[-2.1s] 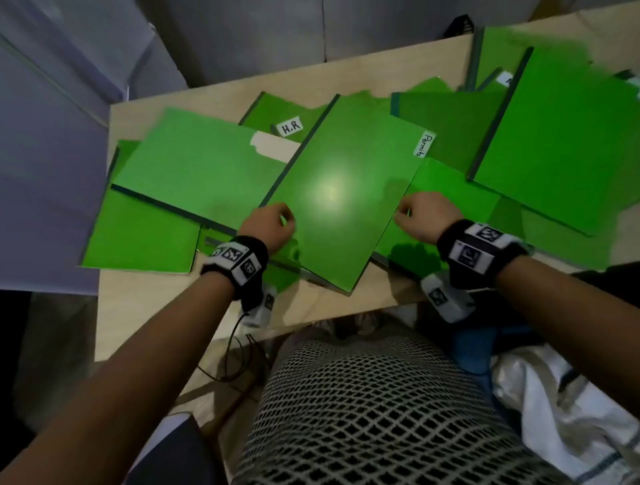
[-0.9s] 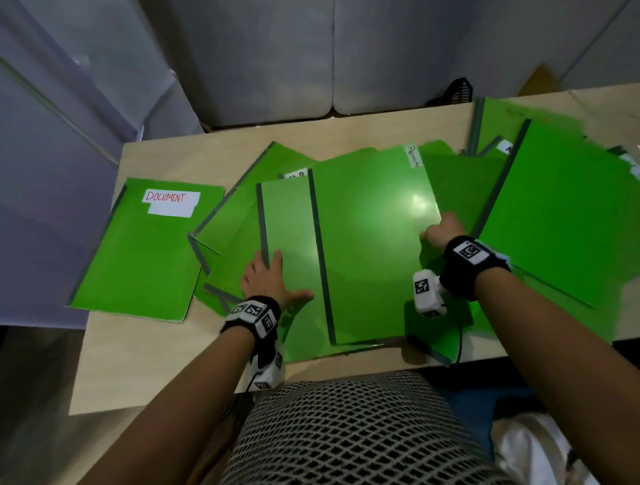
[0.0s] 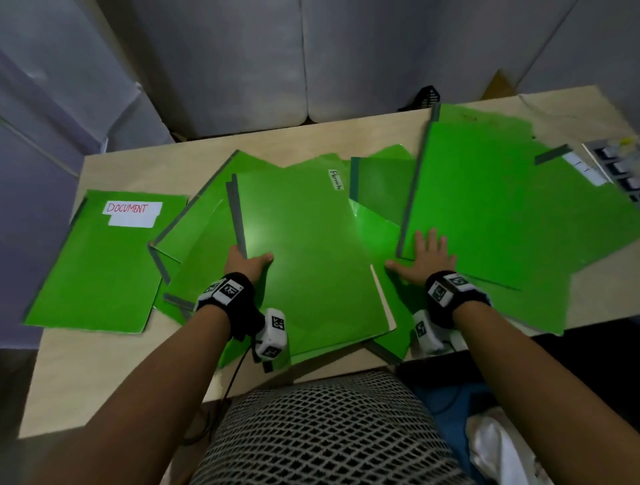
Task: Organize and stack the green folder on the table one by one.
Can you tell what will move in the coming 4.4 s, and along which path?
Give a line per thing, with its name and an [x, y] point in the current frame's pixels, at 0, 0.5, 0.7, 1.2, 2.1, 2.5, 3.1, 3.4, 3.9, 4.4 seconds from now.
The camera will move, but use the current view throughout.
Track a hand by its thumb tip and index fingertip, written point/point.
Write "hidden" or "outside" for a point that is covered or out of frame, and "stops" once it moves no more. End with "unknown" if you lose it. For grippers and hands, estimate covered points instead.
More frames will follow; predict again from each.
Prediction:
green folder labelled Permits: [308, 258] [301, 258] [300, 257] [271, 238] [357, 228] [397, 241] [382, 207] [325, 212] [302, 229] [343, 226]
pale green folder with torn corner: [335, 345] [330, 349] [335, 348] [325, 326] [381, 314] [401, 338] [389, 312] [352, 317] [333, 328] [371, 324]
bright green folder with dark spine: [470, 205] [402, 210] [404, 211] [378, 253] [423, 190] hidden hidden hidden hidden hidden
plain green folder with grey spine: hidden hidden hidden hidden hidden hidden hidden [417, 188] [397, 213] [486, 218]
left hand: [270, 254]/[242, 250] [266, 255]/[236, 252] [266, 256]/[237, 252] [235, 252]/[213, 253] [318, 232]/[290, 231] [358, 238]/[325, 219] [356, 215]/[327, 216] [301, 231]/[271, 212] [271, 243]/[240, 231] [317, 235]/[293, 219]
right hand: [386, 263]/[417, 232] [426, 229]/[475, 211] [428, 231]/[480, 205] [409, 261]/[434, 213] [438, 228]/[444, 224] [429, 230]/[469, 237] [417, 200]/[448, 204] [385, 209]/[397, 211] [407, 221]/[450, 200] [522, 261]/[515, 222]

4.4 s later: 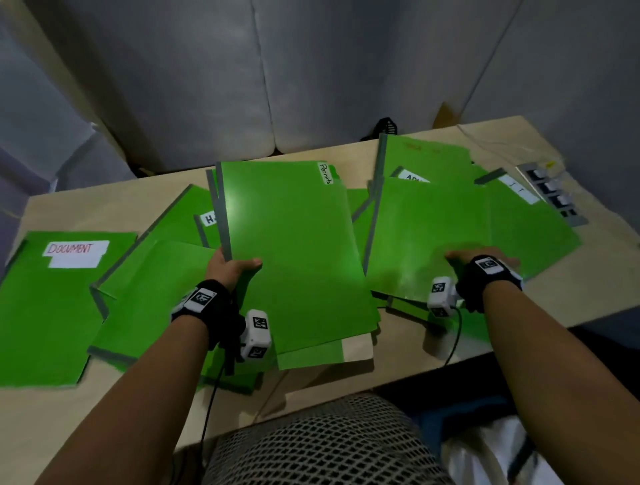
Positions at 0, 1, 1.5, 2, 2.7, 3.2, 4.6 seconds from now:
green folder labelled Permits: [295, 255] [281, 262] [286, 259] [241, 235] [272, 199] [269, 196] [259, 203]
pale green folder with torn corner: [320, 355] [307, 355] [309, 354] [312, 362] [317, 367] stops
plain green folder with grey spine: [430, 240] [414, 231] [415, 156] [323, 255] [288, 278] [291, 280] [281, 284]
green folder marked Task List: [430, 160] [430, 160] [430, 160] [430, 160] [419, 181] [422, 185] [357, 220]
left hand: [265, 266]/[242, 250] [249, 267]/[224, 258] [253, 262]/[228, 256] [248, 254]/[235, 260] [255, 273]/[221, 269] [257, 274]/[220, 270] [253, 273]/[230, 276]
right hand: [466, 279]/[457, 242] [429, 288]/[425, 247] [426, 165]/[464, 157] [352, 257]/[385, 238] [360, 216]/[393, 186] [365, 223]/[389, 207] [334, 265]/[342, 252]

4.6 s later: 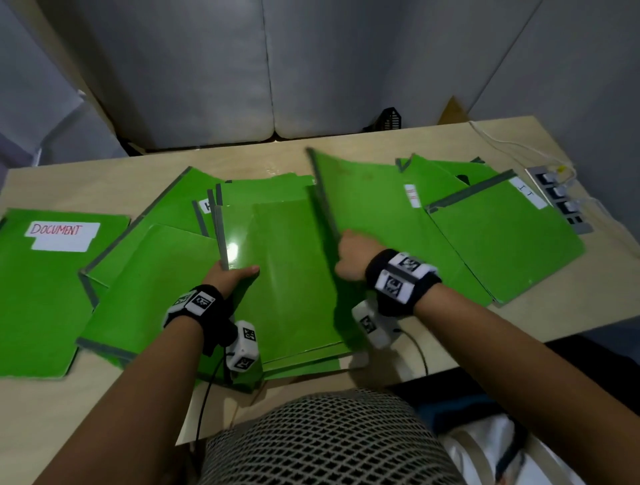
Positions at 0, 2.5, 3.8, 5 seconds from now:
green folder marked Task List: [375, 220] [293, 252] [260, 256] hidden
green folder labelled I.T: [505, 235] [417, 215] [345, 205] [310, 262]
bunch of plain green folders: hidden hidden [469, 261] [429, 249]
left hand: [257, 267]/[230, 267] [261, 276]/[224, 273] [220, 229]/[234, 267] [259, 274]/[233, 283]
right hand: [343, 264]/[351, 250] [420, 269]/[425, 241] [386, 207]/[396, 185] [433, 234]/[485, 232]

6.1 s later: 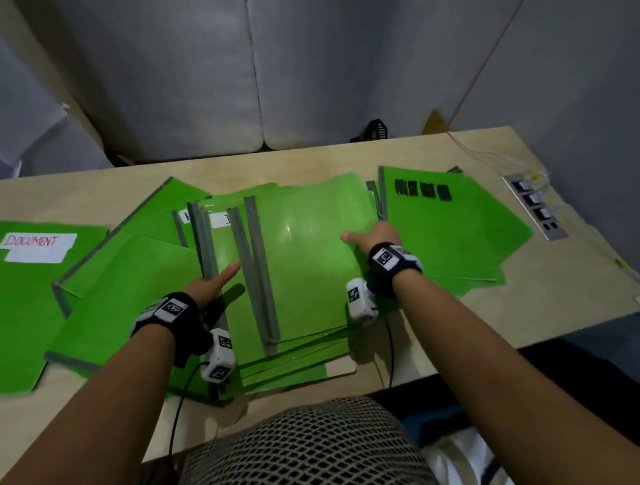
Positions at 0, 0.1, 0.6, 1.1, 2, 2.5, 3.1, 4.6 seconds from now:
bunch of plain green folders: [310, 258] [301, 268] [293, 271] [294, 273] [274, 279] stops
green folder with black scribbles: [440, 222] [440, 222] [440, 222] [444, 222] [372, 216] [381, 228] [370, 228] [371, 233]
left hand: [245, 261]/[224, 296] [245, 268]/[222, 298] [245, 282]/[214, 291] [245, 281]/[211, 290] [243, 284]/[215, 292] [245, 282]/[212, 288] stops
right hand: [342, 234]/[372, 234] [333, 246]/[367, 242] [378, 256]/[430, 240] [387, 258]/[414, 267] [328, 242]/[339, 229] [334, 251]/[337, 245] [302, 242]/[316, 246] [302, 272]/[342, 247]

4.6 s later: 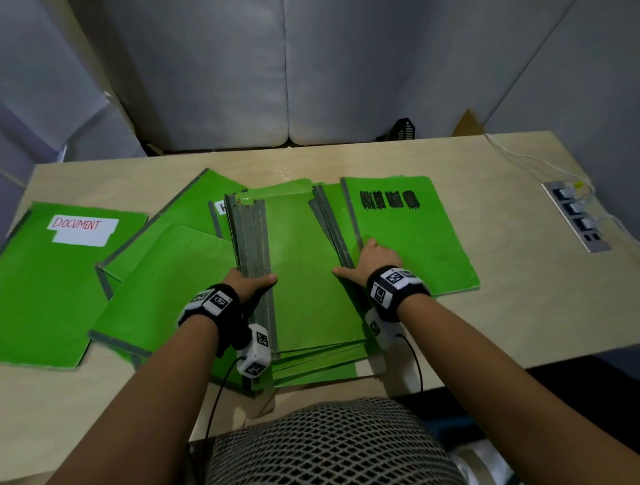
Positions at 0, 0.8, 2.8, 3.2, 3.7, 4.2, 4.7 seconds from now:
pale green folder with torn corner: [330, 375] hidden [357, 385] [356, 383] [369, 367] [354, 369] [344, 355]
green folder with black scribbles: [410, 235] [349, 251] [343, 259] [344, 260] [353, 244] [348, 248] [350, 242]
green folder labelled H.R: [220, 217] [220, 217] [220, 217] [220, 217] [244, 252] [245, 228] [237, 127]
light green plain folder: [165, 288] [165, 288] [175, 299] [189, 288] hidden hidden hidden
left hand: [281, 276]/[242, 277] [269, 250]/[252, 285] [234, 283]/[196, 279] [178, 319]/[115, 349] [250, 259]/[227, 260] [234, 238]/[222, 233] [204, 117]/[184, 101]
right hand: [335, 270]/[375, 247] [279, 290]/[298, 287] [361, 261]/[388, 272] [367, 251]/[399, 263] [381, 236]/[403, 251] [377, 244]/[399, 259] [380, 242]/[398, 261]

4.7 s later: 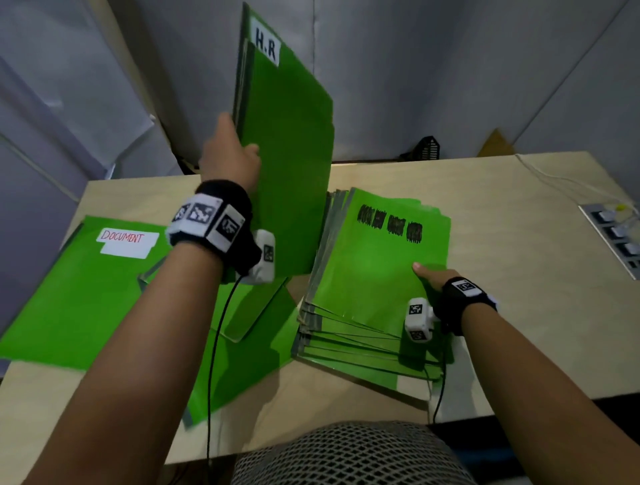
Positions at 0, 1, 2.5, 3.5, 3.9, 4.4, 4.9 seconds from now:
pale green folder with torn corner: [372, 377] [378, 378] [381, 380] [381, 381] [378, 380] [382, 382] [395, 387]
green folder with black scribbles: [380, 262] [430, 245] hidden hidden hidden hidden hidden
green folder labelled H.R: [285, 155] [359, 192] [371, 284] [372, 288] [377, 288] [407, 272] hidden
pair of plain green folders: [245, 305] [245, 305] [239, 271] [233, 290] [243, 237] [318, 194] [366, 265]
left hand: [251, 144]/[233, 129] [304, 170]/[293, 158] [258, 287]/[249, 286] [203, 331]/[170, 307] [196, 232]/[173, 216] [270, 196]/[244, 193] [303, 269]/[277, 253]
right hand: [412, 263]/[428, 282] [417, 270]/[425, 281] [395, 272]/[422, 289] [398, 276]/[424, 289] [396, 275]/[422, 281] [405, 260]/[424, 278] [392, 269]/[415, 279]

